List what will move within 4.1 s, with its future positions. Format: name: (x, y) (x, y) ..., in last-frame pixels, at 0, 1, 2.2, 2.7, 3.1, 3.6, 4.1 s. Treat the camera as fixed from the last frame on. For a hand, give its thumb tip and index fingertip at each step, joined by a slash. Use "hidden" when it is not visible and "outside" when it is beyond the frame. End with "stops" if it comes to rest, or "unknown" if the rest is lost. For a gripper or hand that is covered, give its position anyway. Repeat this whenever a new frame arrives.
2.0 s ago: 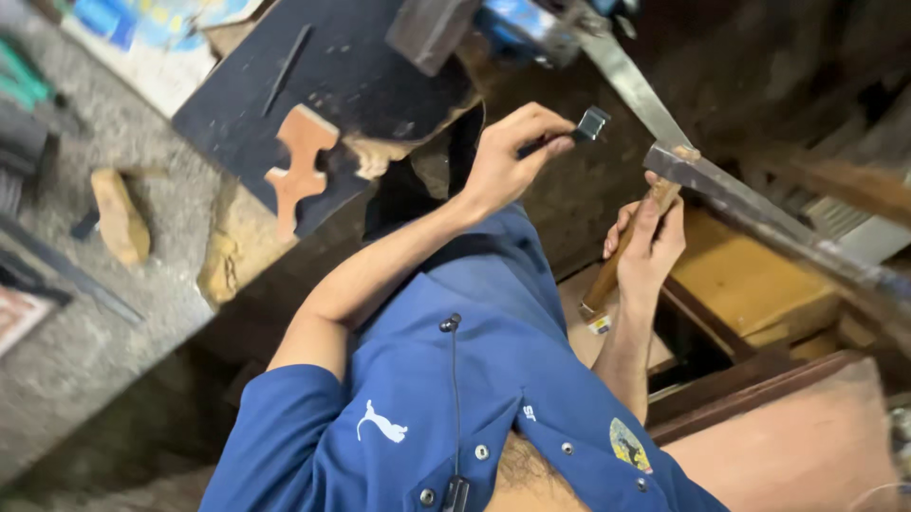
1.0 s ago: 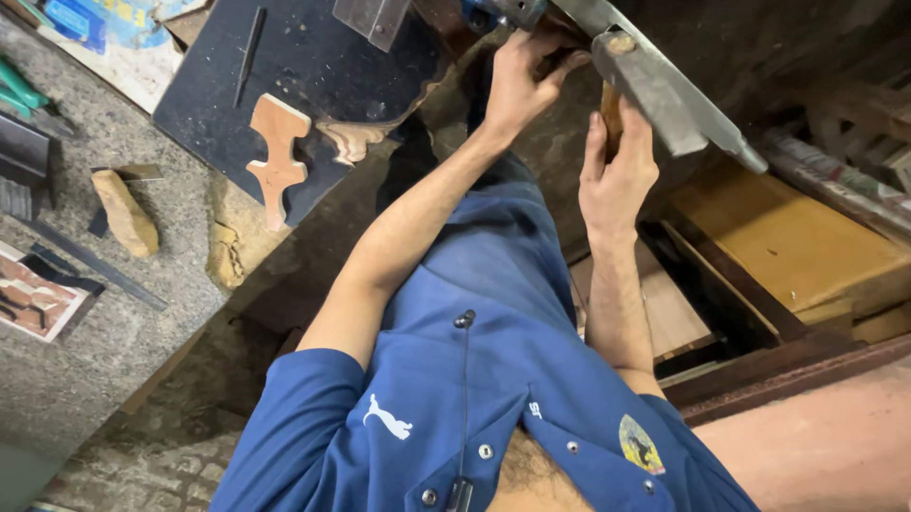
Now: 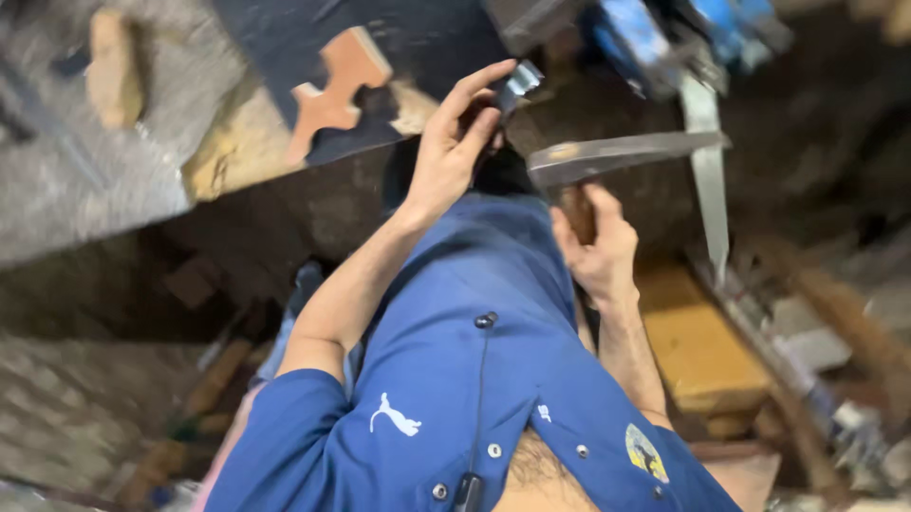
hammer with wooden handle: (574, 196) (496, 85) stops
bent blue steel strip: (501, 94) (373, 117) (369, 118) (356, 122) (358, 123) (355, 116) (346, 127)
left hand: (501, 121)/(504, 73) (362, 133)/(355, 117) (364, 127)/(345, 118) (342, 137)/(323, 114) (339, 147)/(332, 121) (335, 141)/(330, 109) (321, 151)/(314, 114)
right hand: (554, 212)/(587, 185) (412, 122)/(388, 76) (397, 111)/(401, 84) (392, 113)/(399, 83) (401, 107)/(398, 79) (395, 105)/(388, 77) (389, 134)/(387, 104)

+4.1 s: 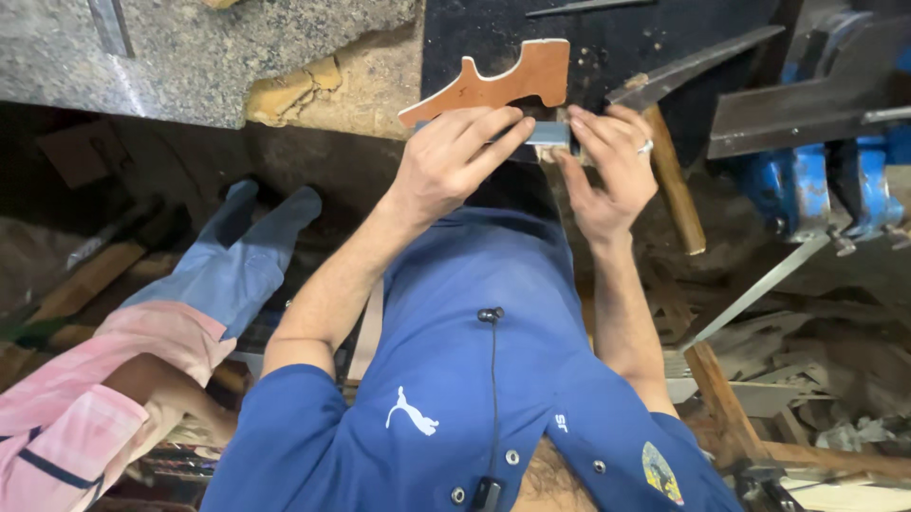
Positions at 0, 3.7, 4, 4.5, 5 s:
bent blue steel strip: (530, 134) hidden (812, 123) (536, 112) (502, 126)
long steel bender lever: (752, 292) (730, 273) (763, 294) stops
left hand: (496, 148)/(523, 117) outside (745, 195)/(768, 150) (542, 185)/(545, 171) (469, 147)/(487, 116)
right hand: (558, 153)/(576, 127) (703, 314)/(727, 320) (756, 255)/(789, 227) (627, 148)/(615, 157) (543, 143)/(564, 80)

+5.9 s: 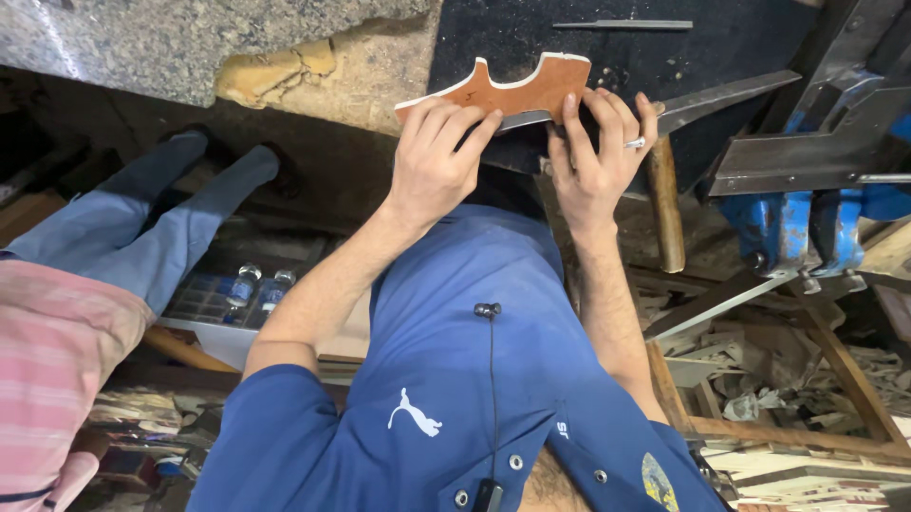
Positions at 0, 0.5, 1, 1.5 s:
bent blue steel strip: (510, 121) (513, 120) (516, 119) (637, 90)
orange shaped template with white edge: (501, 97) (502, 96) (502, 97) (469, 124)
left hand: (476, 142)/(493, 112) (479, 141)/(501, 113) (480, 142)/(501, 112) (587, 151)/(621, 134)
right hand: (554, 126)/(568, 96) (554, 126)/(566, 100) (554, 126)/(565, 101) (590, 171)/(594, 156)

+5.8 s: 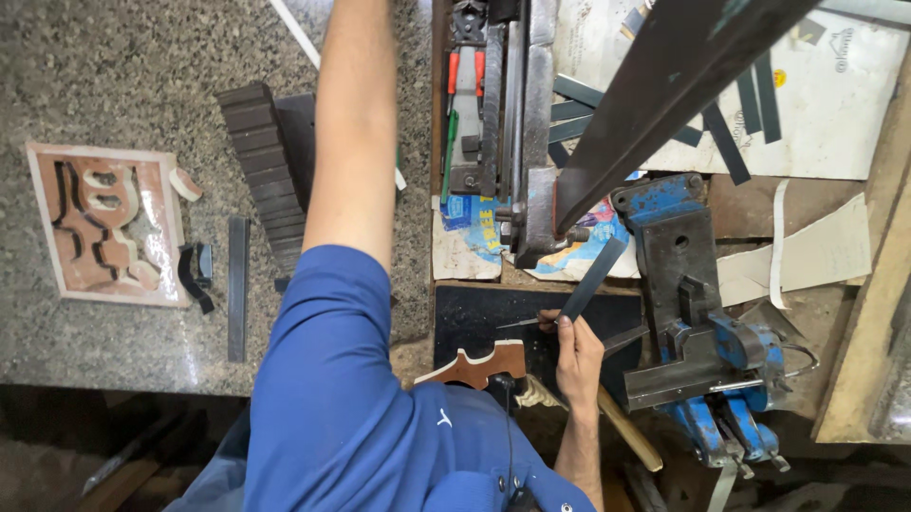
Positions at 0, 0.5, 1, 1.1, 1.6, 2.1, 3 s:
bent blue steel strip: (592, 280) (589, 279) (590, 294) (571, 298) (538, 402) (497, 398) (491, 386)
right hand: (565, 316)/(546, 314) (563, 316)/(546, 315) (559, 340)/(549, 333) (553, 350)/(545, 349) (575, 381)/(553, 392) (514, 408)/(524, 366) (519, 383)/(522, 369)

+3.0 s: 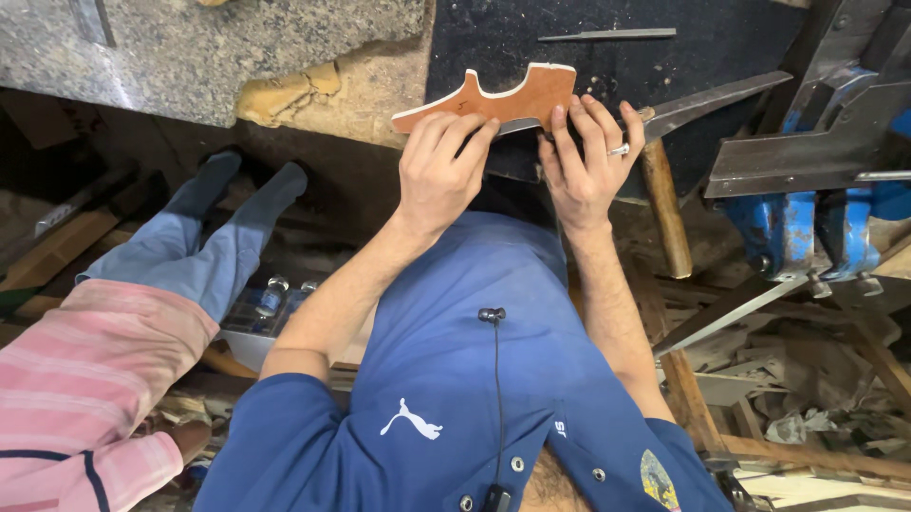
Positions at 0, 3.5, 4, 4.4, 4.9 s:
bent blue steel strip: (507, 127) hidden hidden hidden (811, 156)
orange shaped template with white edge: (494, 105) (485, 78) stops
long steel bender lever: (729, 313) (678, 295) (681, 291) (684, 284) (746, 316)
right hand: (546, 133)/(558, 108) (657, 344)/(670, 348) (654, 334)/(665, 342) (651, 331)/(659, 341) (723, 272)/(745, 227)

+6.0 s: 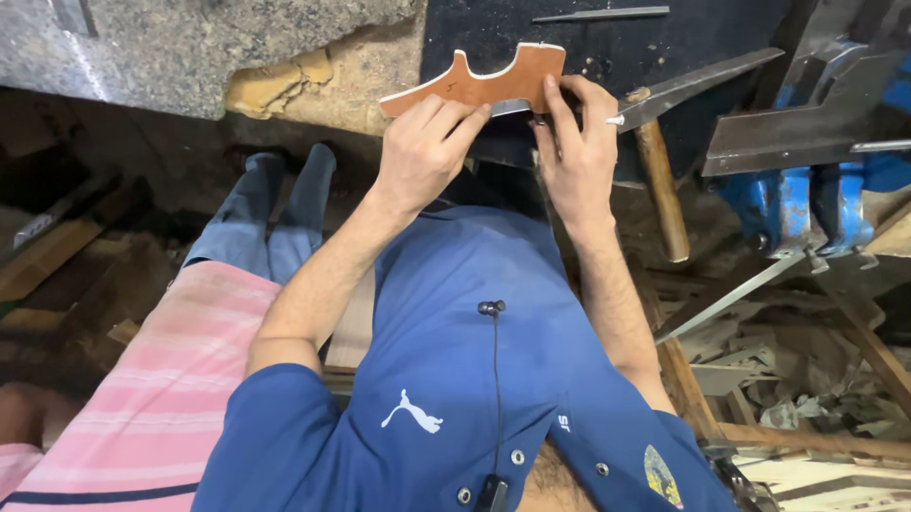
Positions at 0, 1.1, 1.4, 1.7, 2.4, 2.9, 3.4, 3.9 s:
orange shaped template with white edge: (481, 88) (494, 86) (496, 79) (496, 72) stops
thin pointed metal file: (602, 14) (602, 14) (602, 14) outside outside (560, 53) (566, 60) (573, 30)
right hand: (536, 125)/(548, 77) (537, 116)/(546, 86) (616, 60)/(628, 21) (644, 10)/(649, 7) (664, 18)/(680, 11) (554, 80)/(527, 72) (551, 87)/(524, 80) (563, 63)/(545, 54)

